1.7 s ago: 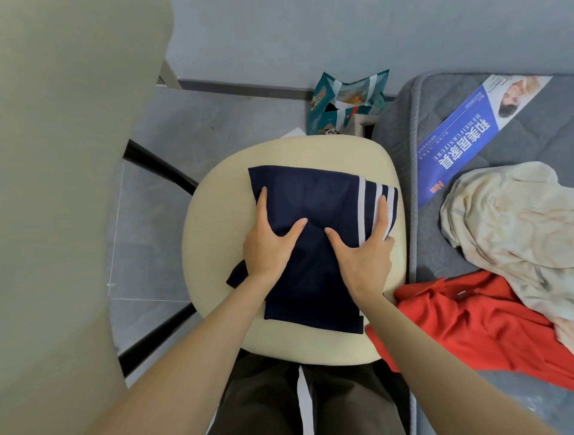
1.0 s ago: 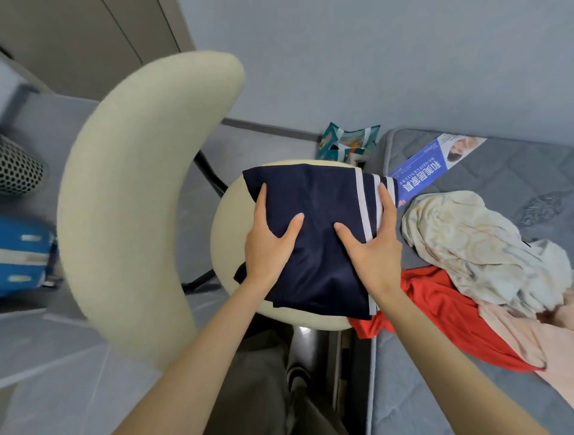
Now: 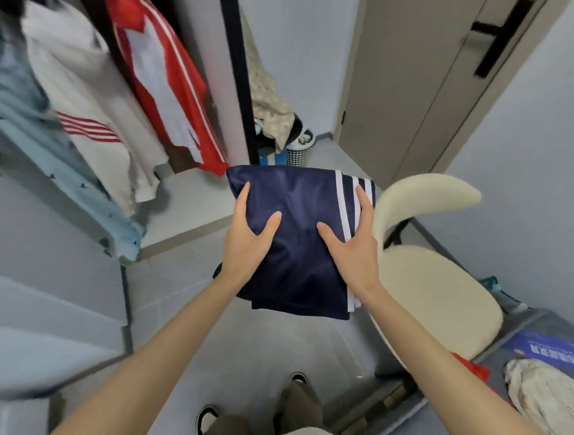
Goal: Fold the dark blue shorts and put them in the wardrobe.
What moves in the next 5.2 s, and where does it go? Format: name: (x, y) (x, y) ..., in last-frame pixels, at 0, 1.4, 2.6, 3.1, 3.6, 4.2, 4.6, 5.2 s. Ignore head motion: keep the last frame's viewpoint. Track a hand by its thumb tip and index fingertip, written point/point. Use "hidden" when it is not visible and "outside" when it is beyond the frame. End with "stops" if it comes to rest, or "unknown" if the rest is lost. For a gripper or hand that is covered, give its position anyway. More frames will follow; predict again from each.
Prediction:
dark blue shorts with white stripes: (299, 238) outside outside outside outside outside stops
left hand: (280, 209)/(249, 180) outside outside outside outside outside outside outside
right hand: (321, 224)/(359, 186) outside outside outside outside outside outside outside

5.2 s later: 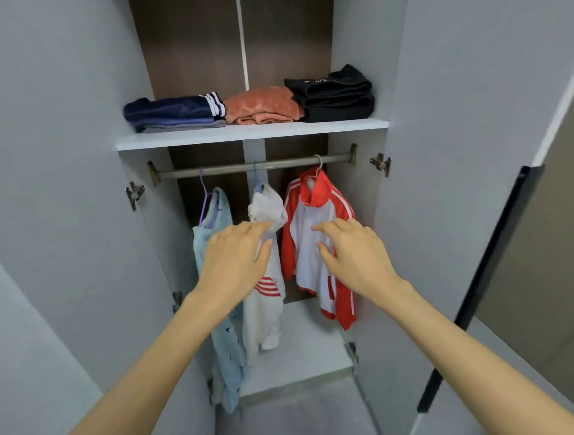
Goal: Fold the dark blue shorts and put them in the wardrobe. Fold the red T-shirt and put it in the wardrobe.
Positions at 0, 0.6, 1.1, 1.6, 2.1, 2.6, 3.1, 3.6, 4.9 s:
left hand: (269, 238)/(269, 218) outside outside outside outside outside outside outside outside
right hand: (321, 242)/(313, 223) outside unknown

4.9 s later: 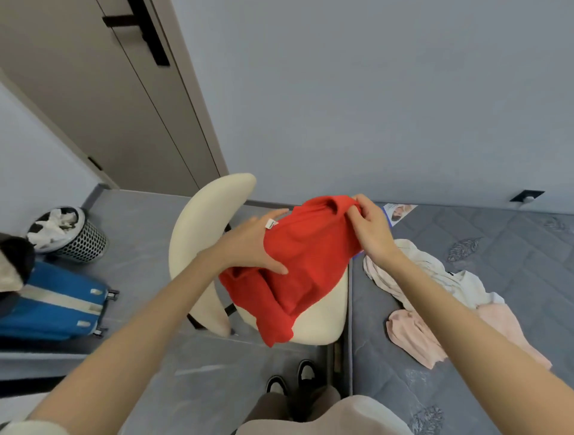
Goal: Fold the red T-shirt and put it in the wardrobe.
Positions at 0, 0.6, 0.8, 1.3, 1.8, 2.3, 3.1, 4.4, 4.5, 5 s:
red collared T-shirt: (298, 260) (320, 250) (303, 265) (304, 224) (327, 135) (326, 241) (315, 283) (324, 275) (320, 278) (313, 282)
left hand: (288, 268)/(289, 213) (246, 221)/(243, 221) (243, 219)/(234, 233) (253, 158)/(250, 157) (269, 90)/(266, 90) (273, 263)/(284, 263) (300, 328)/(308, 314) (339, 276)/(346, 279) (322, 278)/(328, 278) (259, 301)/(255, 295)
right hand: (349, 205)/(348, 217) (352, 186)/(355, 200) (347, 219)/(359, 229) (372, 160)/(363, 156) (395, 94)/(382, 92) (371, 262)/(359, 260) (382, 319)/(377, 306) (351, 297)/(351, 301) (348, 298)/(344, 299) (330, 282)/(327, 274)

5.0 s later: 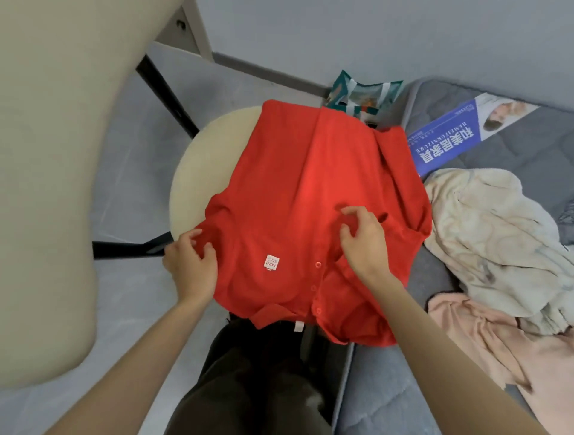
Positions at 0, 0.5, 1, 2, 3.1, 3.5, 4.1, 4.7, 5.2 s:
red collared T-shirt: (312, 220) (312, 214) (285, 223) (312, 215) (320, 227) (322, 214) (325, 209) (328, 196) (325, 196)
left hand: (205, 245)/(200, 231) (200, 235)/(206, 247) (171, 244)/(158, 231) (218, 280)/(229, 251) (261, 320)/(282, 306) (264, 270)/(258, 281) (259, 235)/(249, 255) (251, 214)/(256, 192) (219, 252)/(268, 226)
right hand: (343, 229)/(341, 214) (217, 202)/(212, 187) (225, 190)/(204, 186) (282, 211)/(288, 207) (348, 297)/(350, 283) (357, 332)/(336, 277) (344, 314)/(335, 278) (392, 248)/(400, 235) (361, 298)/(364, 251)

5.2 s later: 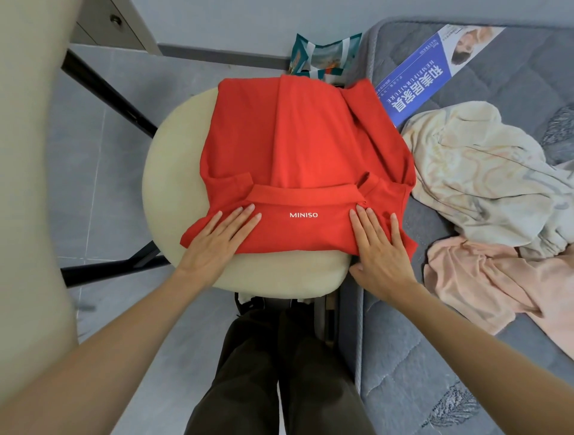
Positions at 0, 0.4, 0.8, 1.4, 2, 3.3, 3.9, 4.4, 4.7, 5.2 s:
red collared T-shirt: (305, 169) (305, 165) (291, 184) (275, 193) (280, 196) (281, 186) (279, 180) (281, 174) stops
left hand: (209, 249)/(253, 212) (237, 233)/(263, 199) (220, 272)/(253, 255) (202, 213)/(201, 187) (193, 177)/(179, 177) (194, 129)/(196, 132) (179, 126)/(177, 132) (251, 148)/(254, 124) (237, 130)/(231, 105) (236, 280)/(258, 230)
right hand: (362, 264)/(356, 216) (361, 241)/(340, 203) (364, 267)/(322, 247) (358, 216)/(345, 189) (361, 158)/(376, 155) (366, 104)/(365, 102) (363, 108)/(358, 102) (300, 146)/(292, 121) (316, 144)/(324, 114) (322, 260)/(311, 214)

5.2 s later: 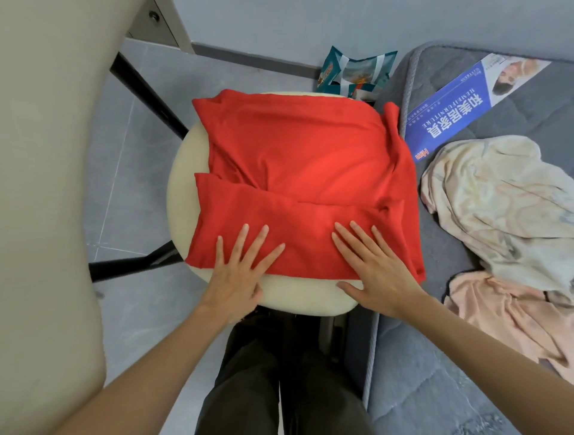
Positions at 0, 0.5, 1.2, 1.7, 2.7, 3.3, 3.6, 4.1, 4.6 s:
red collared T-shirt: (307, 188) (303, 198) (294, 226) (288, 224) (301, 240) (303, 242) (305, 247) (309, 286) (297, 229)
left hand: (251, 292)/(278, 244) (247, 257)/(283, 244) (238, 203)/(247, 164) (243, 205)/(224, 182) (271, 217)/(266, 222) (287, 253)/(257, 232) (290, 284)/(272, 210) (268, 249)/(272, 241) (292, 236)/(265, 187)
right hand: (341, 282)/(334, 235) (382, 268)/(343, 245) (340, 214)/(334, 181) (330, 236)/(351, 189) (322, 195)/(337, 187) (320, 252)/(343, 227) (331, 276)/(336, 204) (365, 265)/(365, 272) (316, 236)/(327, 198)

